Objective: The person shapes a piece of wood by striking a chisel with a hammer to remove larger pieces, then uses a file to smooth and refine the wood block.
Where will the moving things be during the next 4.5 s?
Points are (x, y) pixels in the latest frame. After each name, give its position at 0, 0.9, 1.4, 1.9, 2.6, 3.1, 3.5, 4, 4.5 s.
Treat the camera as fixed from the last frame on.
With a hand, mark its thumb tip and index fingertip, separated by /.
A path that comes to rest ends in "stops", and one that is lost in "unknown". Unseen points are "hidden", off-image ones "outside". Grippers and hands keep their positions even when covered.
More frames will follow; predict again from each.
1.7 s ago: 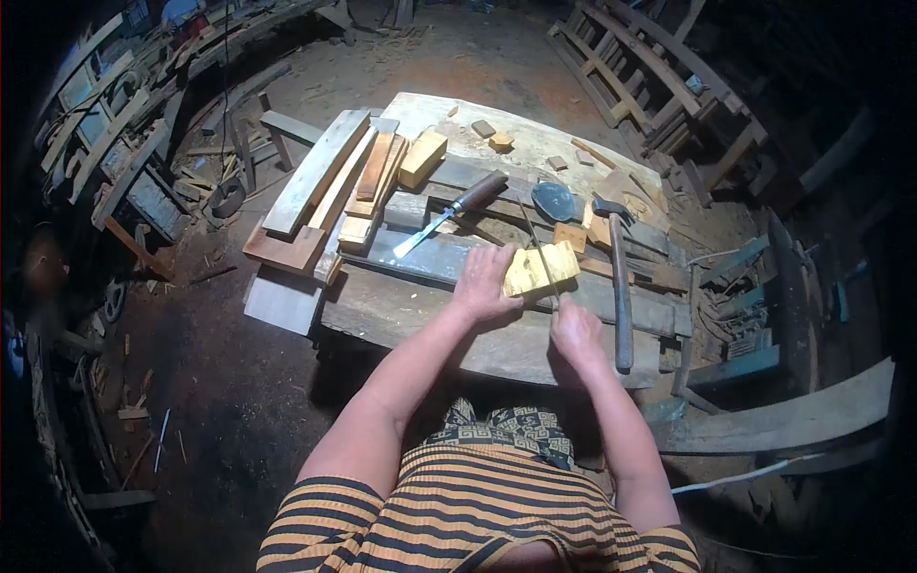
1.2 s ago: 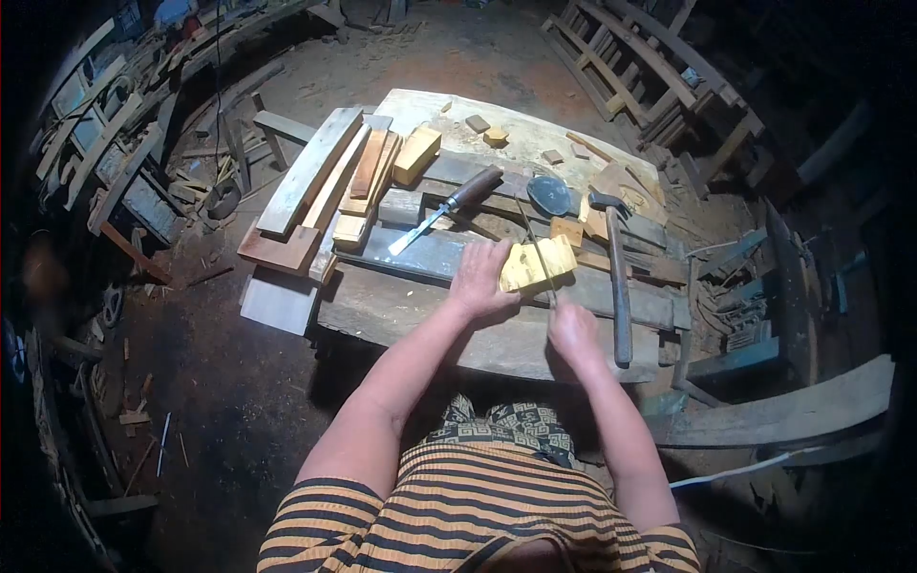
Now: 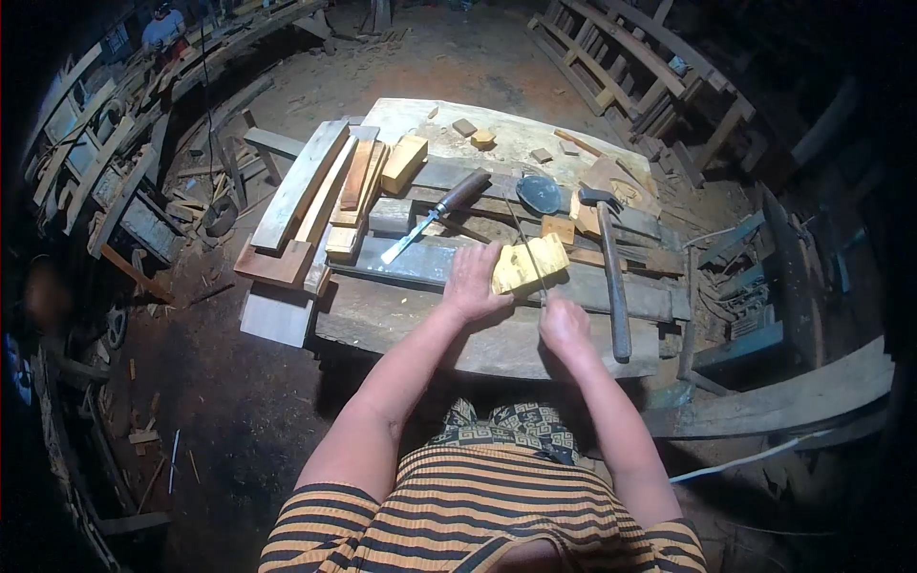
thin metal file: (529, 254) (549, 297) (550, 308) (544, 291) (549, 305) (547, 297) (532, 258) (534, 263) (538, 271)
right hand: (552, 310)/(555, 308) (567, 357)/(570, 353) (567, 375)/(573, 372) (563, 352)/(567, 348) (567, 375)/(573, 373) (565, 360)/(571, 358) (553, 317)/(555, 310) (555, 320)/(556, 317) (560, 331)/(562, 329)

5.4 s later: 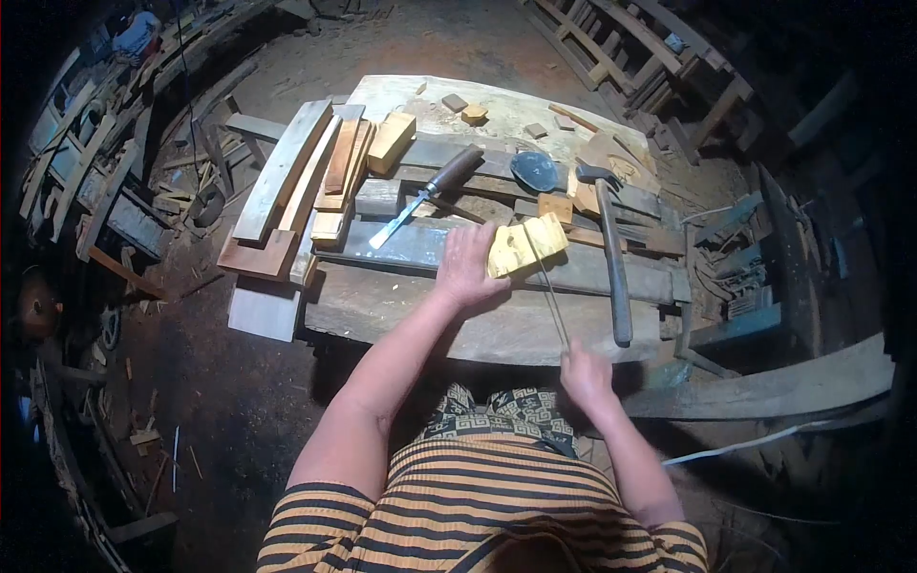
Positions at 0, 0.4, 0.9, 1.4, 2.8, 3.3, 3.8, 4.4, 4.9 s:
thin metal file: (549, 286) (528, 238) (547, 281) (547, 279) (545, 274) (527, 236) (542, 263) (548, 279) (541, 265)
right hand: (566, 349)/(572, 345) (553, 303)/(559, 301) (567, 356)/(573, 353) (566, 355)/(572, 352) (563, 346)/(569, 344) (550, 296)/(554, 296) (565, 335)/(570, 332) (567, 350)/(573, 347) (563, 335)/(568, 332)

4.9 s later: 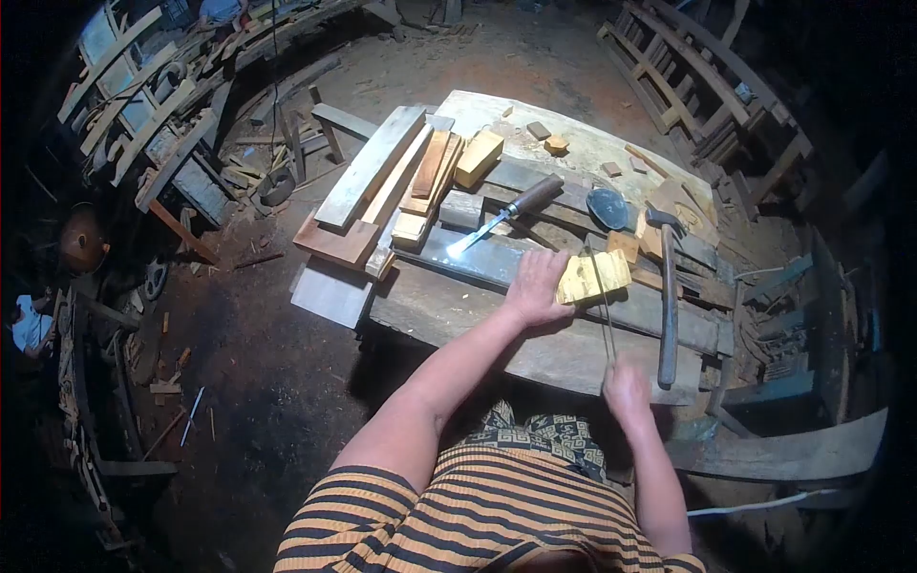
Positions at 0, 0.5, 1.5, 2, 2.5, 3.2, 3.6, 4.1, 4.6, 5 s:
thin metal file: (603, 298) (598, 274) (601, 287) (606, 307) (611, 323) (605, 304) (612, 327) (605, 301) (599, 281) (604, 294)
right hand: (612, 367)/(618, 365) (610, 341)/(614, 341) (612, 356)/(617, 354) (616, 379)/(620, 378) (620, 395)/(624, 394) (619, 375)/(622, 372) (618, 399)/(623, 395) (615, 368)/(620, 365) (612, 344)/(616, 343) (614, 355)/(619, 355)

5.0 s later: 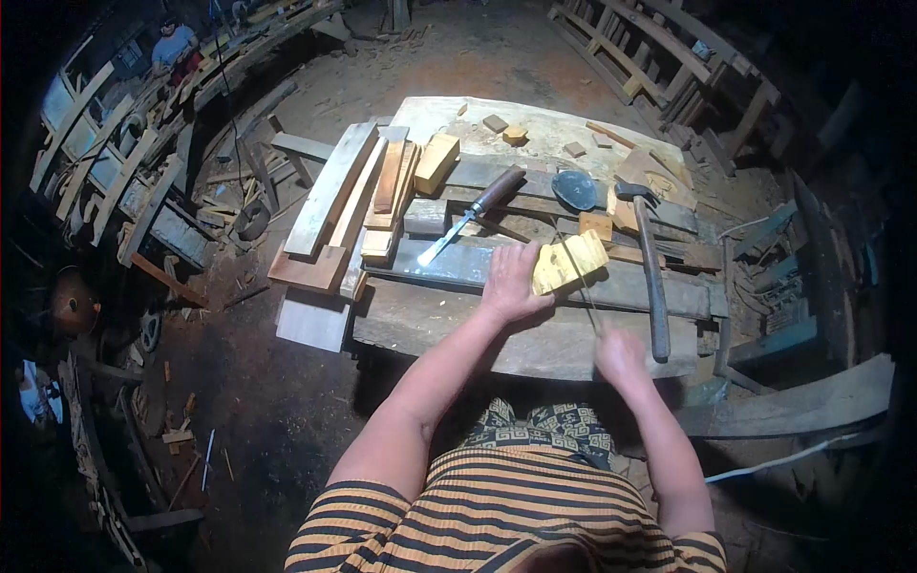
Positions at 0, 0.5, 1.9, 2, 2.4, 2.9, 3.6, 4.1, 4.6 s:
thin metal file: (582, 278) (594, 308) (572, 261) (575, 265) (578, 273) (591, 299) (577, 271) (590, 302) (596, 316)
right hand: (602, 338)/(607, 337) (617, 373)/(620, 372) (594, 316)/(596, 316) (598, 325)/(600, 323) (602, 337)/(606, 336) (611, 374)/(615, 371) (600, 336)/(604, 337) (606, 373)/(613, 371) (613, 393)/(618, 391)

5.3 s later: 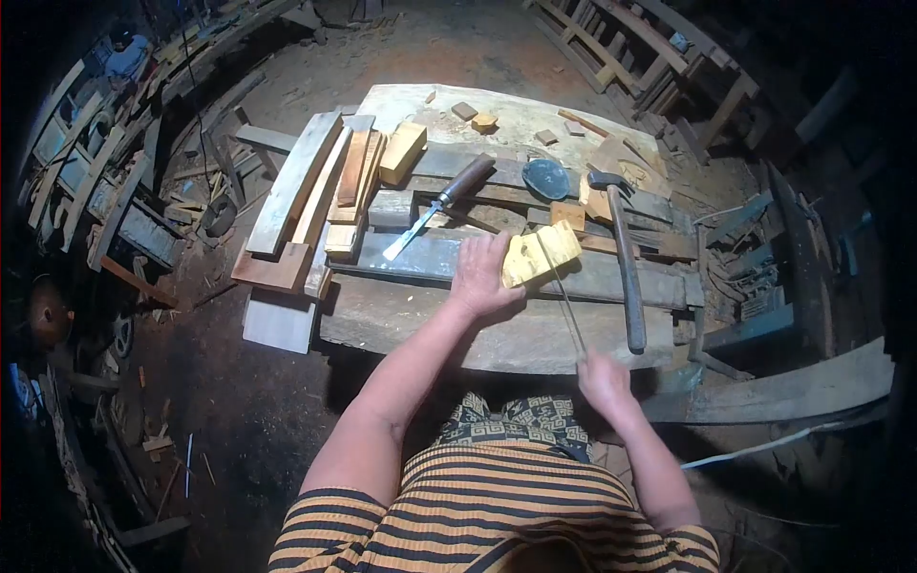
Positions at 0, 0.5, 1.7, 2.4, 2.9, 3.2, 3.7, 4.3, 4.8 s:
thin metal file: (560, 288) (568, 307) (566, 298) (547, 257) (554, 272) (555, 280) (546, 255) (547, 257) (543, 249)
right hand: (582, 360)/(587, 359) (587, 382)/(593, 378) (589, 372)/(594, 368) (572, 322)/(575, 321) (580, 344)/(582, 341) (577, 349)/(582, 347) (569, 314)/(570, 310) (570, 321)/(572, 319) (565, 303)/(565, 299)

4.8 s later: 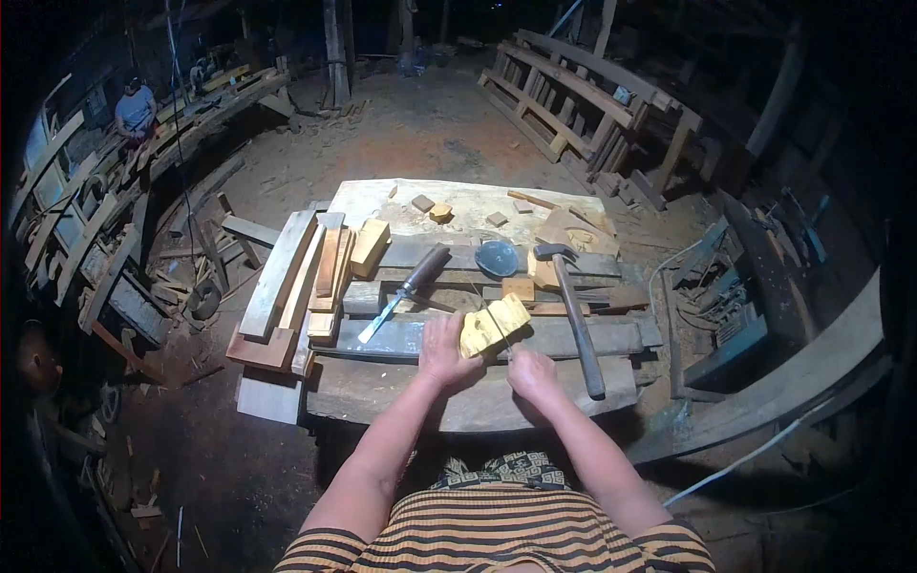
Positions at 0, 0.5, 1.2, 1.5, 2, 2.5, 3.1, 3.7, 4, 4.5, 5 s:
thin metal file: (494, 321) (500, 330) (494, 322) (524, 369) (520, 363) (515, 348) (528, 358) (531, 361) (498, 326) (503, 336) (514, 350)
right hand: (519, 364)/(519, 361) (531, 384)/(530, 382) (522, 369)/(523, 367) (553, 429)/(558, 425) (550, 420)/(553, 417) (540, 403)/(544, 400) (551, 412)/(555, 404) (555, 422)/(559, 413) (525, 369)/(524, 366) (531, 381)/(532, 378) (548, 409)/(549, 406)

